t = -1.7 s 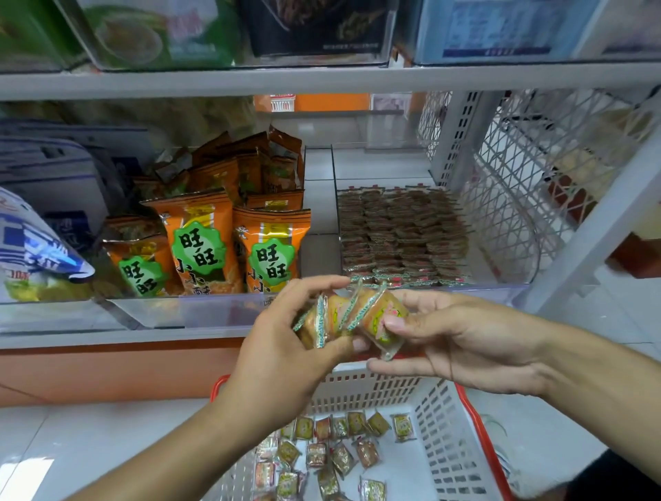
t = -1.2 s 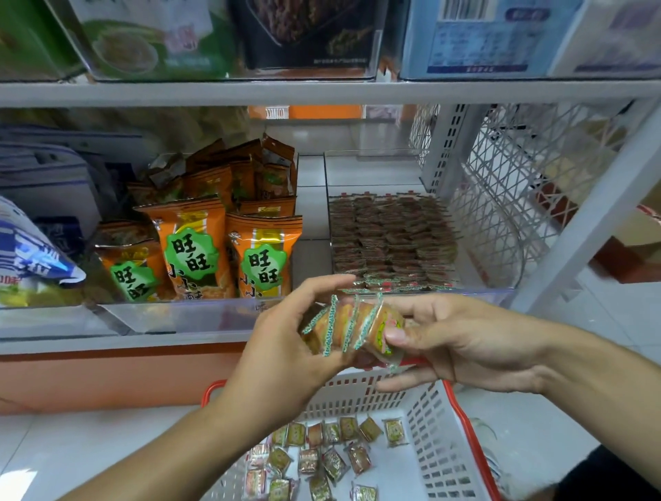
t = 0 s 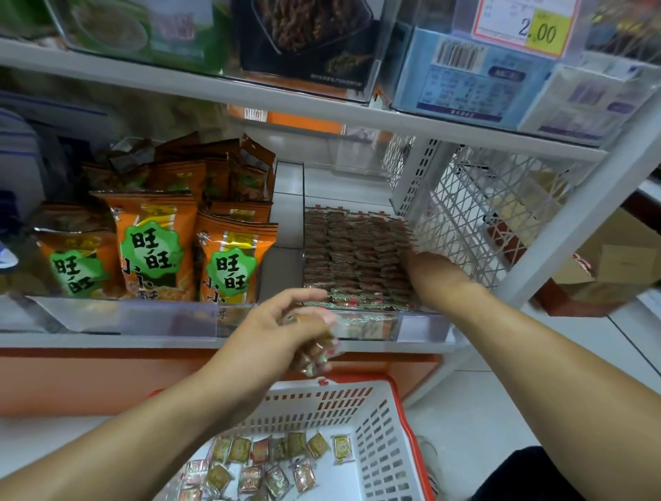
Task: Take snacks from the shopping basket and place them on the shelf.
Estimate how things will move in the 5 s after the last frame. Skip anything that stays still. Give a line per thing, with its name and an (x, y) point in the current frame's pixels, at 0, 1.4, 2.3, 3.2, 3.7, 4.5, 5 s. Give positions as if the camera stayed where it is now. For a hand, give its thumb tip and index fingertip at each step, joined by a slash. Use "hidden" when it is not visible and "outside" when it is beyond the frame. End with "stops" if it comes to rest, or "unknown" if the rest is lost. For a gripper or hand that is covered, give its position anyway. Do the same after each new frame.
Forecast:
handful of wrapped biscuits: hidden hidden outside outside outside (261, 486) (260, 430)
stack of wrapped biscuits: hidden hidden hidden outside outside (303, 475) (331, 388)
left hand: (333, 316)/(330, 297) (331, 370)/(347, 296) (272, 477)/(289, 448) outside outside (253, 471)/(276, 469) (292, 358)/(300, 399)
right hand: (414, 270)/(409, 267) (429, 276)/(422, 264) outside outside outside (295, 475)/(291, 470) (306, 413)/(338, 384)

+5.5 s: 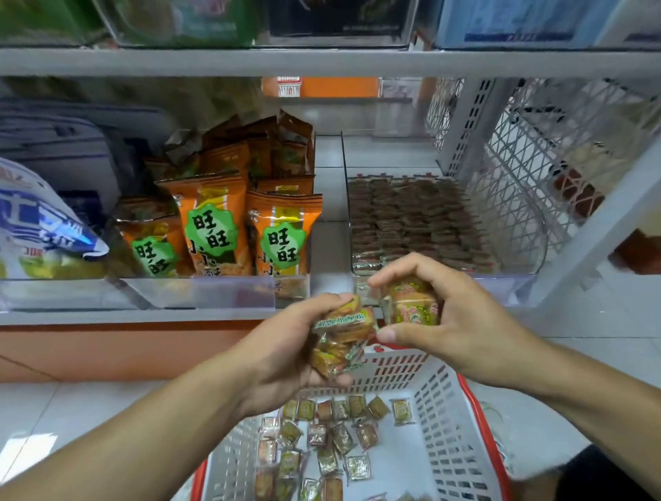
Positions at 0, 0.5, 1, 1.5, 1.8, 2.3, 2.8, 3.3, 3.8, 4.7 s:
handful of wrapped biscuits: (340, 336) (344, 322) (342, 320) (352, 318) (348, 314) (352, 312) (391, 307) (380, 298) (370, 285) (362, 305)
stack of wrapped biscuits: (411, 305) (404, 295) (407, 304) (408, 270) (397, 288) (414, 308) (504, 245) (483, 244) hidden hidden
left hand: (355, 296)/(378, 315) (356, 302)/(357, 311) (359, 297)/(350, 306) (369, 297)/(355, 307) (364, 292)/(348, 307) (366, 288)/(355, 310) (403, 285)/(393, 296) (398, 276)/(384, 290) (383, 256)/(376, 273) (360, 267)/(374, 257)
right hand: (377, 333)/(376, 286) (393, 301)/(375, 271) (397, 338)/(375, 277) (411, 277)/(390, 274) (398, 295)/(372, 287) (412, 340)/(406, 295) (515, 250)/(500, 257) (508, 248)/(488, 255) (477, 240)/(471, 245) (405, 264)/(392, 256)

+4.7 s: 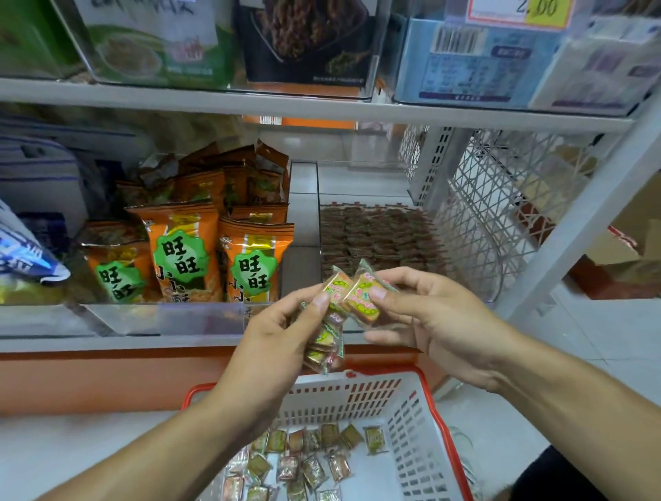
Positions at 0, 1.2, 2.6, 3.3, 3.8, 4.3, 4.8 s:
handful of wrapped biscuits: (324, 336) (317, 347) (321, 294) (333, 266) (339, 274) (340, 208) (332, 208)
small stack of wrapped biscuits: (364, 295) (351, 318) (330, 194) stops
left hand: (326, 296)/(342, 285) (331, 294)/(349, 310) (317, 280)/(321, 236) (310, 269)/(333, 258) (315, 276)/(336, 272) (352, 302)/(335, 250) (361, 309)/(356, 275)
right hand: (370, 294)/(359, 285) (360, 324)/(347, 307) (321, 247)/(332, 234) (350, 274)/(346, 238) (348, 281)/(337, 257) (340, 223)/(339, 206) (337, 209)/(349, 186)

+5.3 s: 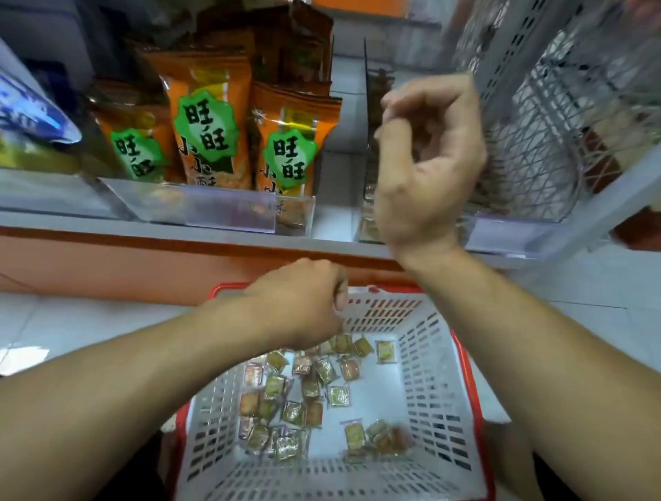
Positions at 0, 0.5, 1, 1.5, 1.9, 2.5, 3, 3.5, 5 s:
handful of wrapped biscuits: hidden (310, 386) (300, 394) (301, 395) (307, 382) (317, 245) (350, 232) (341, 212) (367, 252)
stack of wrapped biscuits: hidden hidden (322, 381) (320, 394) (324, 383) (501, 175) (466, 119) (489, 94) (479, 154)
left hand: (340, 316)/(337, 304) (270, 407)/(281, 370) (280, 401)/(284, 372) (293, 405)/(289, 383) (303, 395)/(307, 374) (347, 260)/(361, 262) (395, 218)/(400, 212) (367, 205)/(366, 195) (381, 252)/(389, 254)
right hand: (396, 110)/(392, 106) (354, 406)/(358, 366) (344, 397)/(325, 370) (318, 408)/(313, 384) (326, 387)/(309, 374) (392, 218)/(406, 154) (403, 180)/(408, 138) (423, 167)/(404, 177) (422, 214)/(410, 171)

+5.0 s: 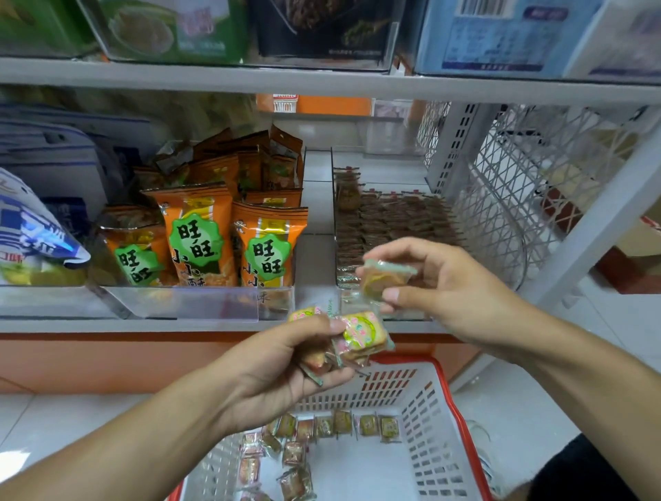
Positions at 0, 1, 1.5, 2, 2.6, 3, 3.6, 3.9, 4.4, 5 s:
handful of wrapped biscuits: (339, 337) (294, 310) (301, 314) (309, 305) (333, 279) (330, 273) (327, 298) (348, 284) (375, 269) (348, 278)
stack of wrapped biscuits: (384, 281) (371, 302) (360, 312) (362, 329) (353, 194) (348, 206) stops
left hand: (348, 340)/(357, 338) (335, 313)/(317, 295) (347, 330)/(322, 293) (349, 314)/(347, 300) (367, 285)/(340, 239) (358, 276)/(341, 247) (311, 257)/(351, 270) (326, 316)/(343, 266) (352, 301)/(360, 277) (353, 303)/(311, 231)
right hand: (383, 299)/(366, 265) (380, 317)/(369, 282) (370, 328)/(340, 302) (379, 360)/(344, 299) (360, 209)/(350, 184) (362, 207)/(365, 174) (330, 292)/(333, 271) (374, 276)/(360, 255) (384, 271)/(377, 251) (366, 281)/(352, 270)

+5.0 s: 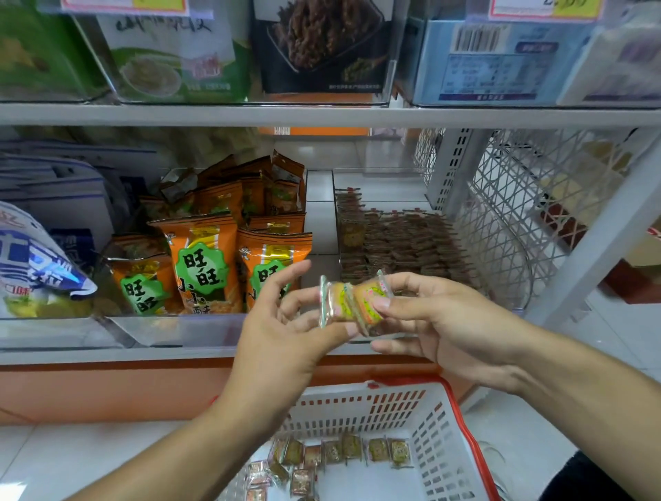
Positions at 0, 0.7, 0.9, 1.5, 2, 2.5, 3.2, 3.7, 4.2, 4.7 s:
handful of wrapped biscuits: (354, 304) (390, 259) (371, 232) (359, 246) (353, 249) stops
handful of wrapped biscuits: hidden hidden hidden hidden outside outside outside outside outside (352, 491)
left hand: (360, 331)/(316, 258) (354, 307)/(340, 281) (366, 312)/(346, 264) (373, 320)/(346, 260) (328, 496)/(335, 476) outside outside outside outside (342, 491)/(345, 469)
right hand: (373, 307)/(358, 295) (378, 280)/(392, 247) (358, 252)/(364, 224) (368, 239)/(362, 221) (366, 452)/(345, 451) outside outside outside outside (373, 480)/(352, 462)

